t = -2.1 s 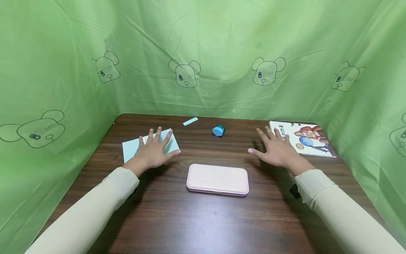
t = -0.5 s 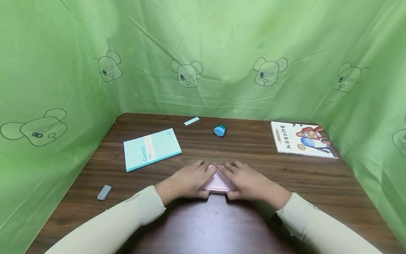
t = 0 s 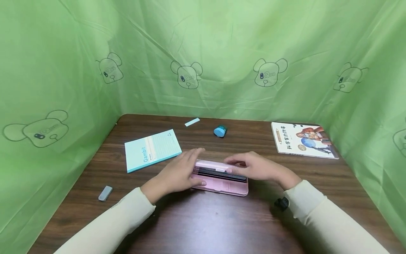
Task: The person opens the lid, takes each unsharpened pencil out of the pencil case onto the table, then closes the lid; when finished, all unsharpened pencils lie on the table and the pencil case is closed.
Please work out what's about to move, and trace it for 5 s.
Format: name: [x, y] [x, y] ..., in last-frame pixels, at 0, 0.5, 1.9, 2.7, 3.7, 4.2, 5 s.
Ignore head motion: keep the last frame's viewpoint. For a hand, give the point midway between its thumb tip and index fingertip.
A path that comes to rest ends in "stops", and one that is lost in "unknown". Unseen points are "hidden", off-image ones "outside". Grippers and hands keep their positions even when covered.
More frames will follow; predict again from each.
pink pencil case: [219, 179] [221, 168] [220, 161] stops
teal pencil: hidden hidden hidden [207, 153] [222, 140] [260, 140] [261, 147]
left hand: [204, 167] [200, 164] [197, 170] stops
right hand: [225, 167] [230, 141] [231, 163] [231, 167] [248, 157] [278, 152] [276, 160]

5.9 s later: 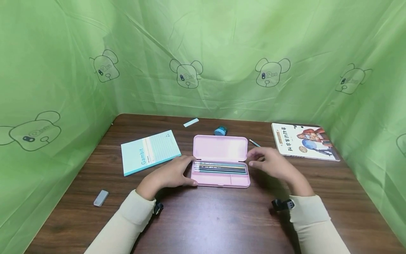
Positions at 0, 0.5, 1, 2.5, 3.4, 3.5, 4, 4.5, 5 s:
white patterned pencil: [220, 167] [219, 167] [220, 168] [272, 149] [270, 153] stops
right hand: [249, 162] [231, 171] [232, 171] [282, 155] [268, 154] [256, 156] [231, 170] [231, 174] [232, 174]

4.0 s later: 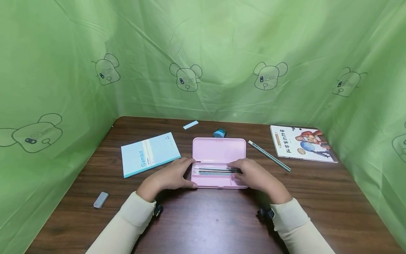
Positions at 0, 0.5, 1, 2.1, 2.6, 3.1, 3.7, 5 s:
dark gray pencil: hidden [219, 170] [219, 171] [264, 157] stops
right hand: [230, 172] [230, 176] [231, 175] [269, 161] [268, 163] [268, 163] [239, 166] [233, 175]

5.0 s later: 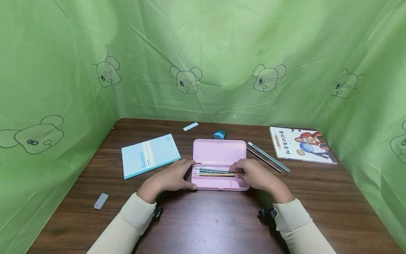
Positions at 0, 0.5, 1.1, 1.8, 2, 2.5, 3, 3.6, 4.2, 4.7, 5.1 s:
yellow pencil: [219, 174] [240, 149] [265, 154] [264, 157] stops
light blue pencil: hidden hidden hidden hidden hidden hidden [219, 173] [219, 174] [257, 142] [263, 153] [265, 155]
right hand: [233, 176] [251, 156] [269, 157] [269, 160] [262, 158] [230, 174] [228, 175] [230, 176] [264, 150] [271, 158] [271, 160]

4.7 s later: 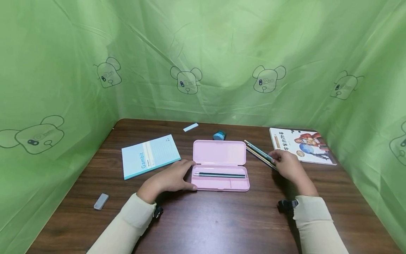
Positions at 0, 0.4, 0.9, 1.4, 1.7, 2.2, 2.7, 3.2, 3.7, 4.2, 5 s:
pale green pencil: [220, 174] [220, 174] [220, 174] [220, 174] [220, 174] [219, 176] [221, 171] [255, 141] [260, 156] stops
right hand: [271, 159] [271, 161] [270, 162] [240, 166] [228, 176] [227, 179] [231, 173] [263, 148] [264, 157] [263, 160] [262, 161]

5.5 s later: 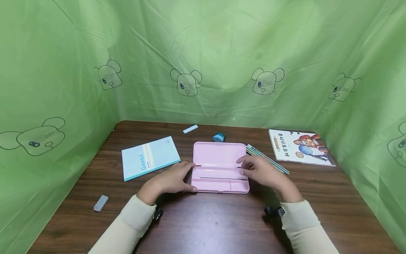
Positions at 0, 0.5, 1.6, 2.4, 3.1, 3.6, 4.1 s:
dark green pencil: [221, 178] [220, 178] [260, 152] [260, 161] [260, 163] stops
right hand: [239, 169] [231, 180] [267, 158] [265, 165] [241, 166] [229, 178] [229, 180]

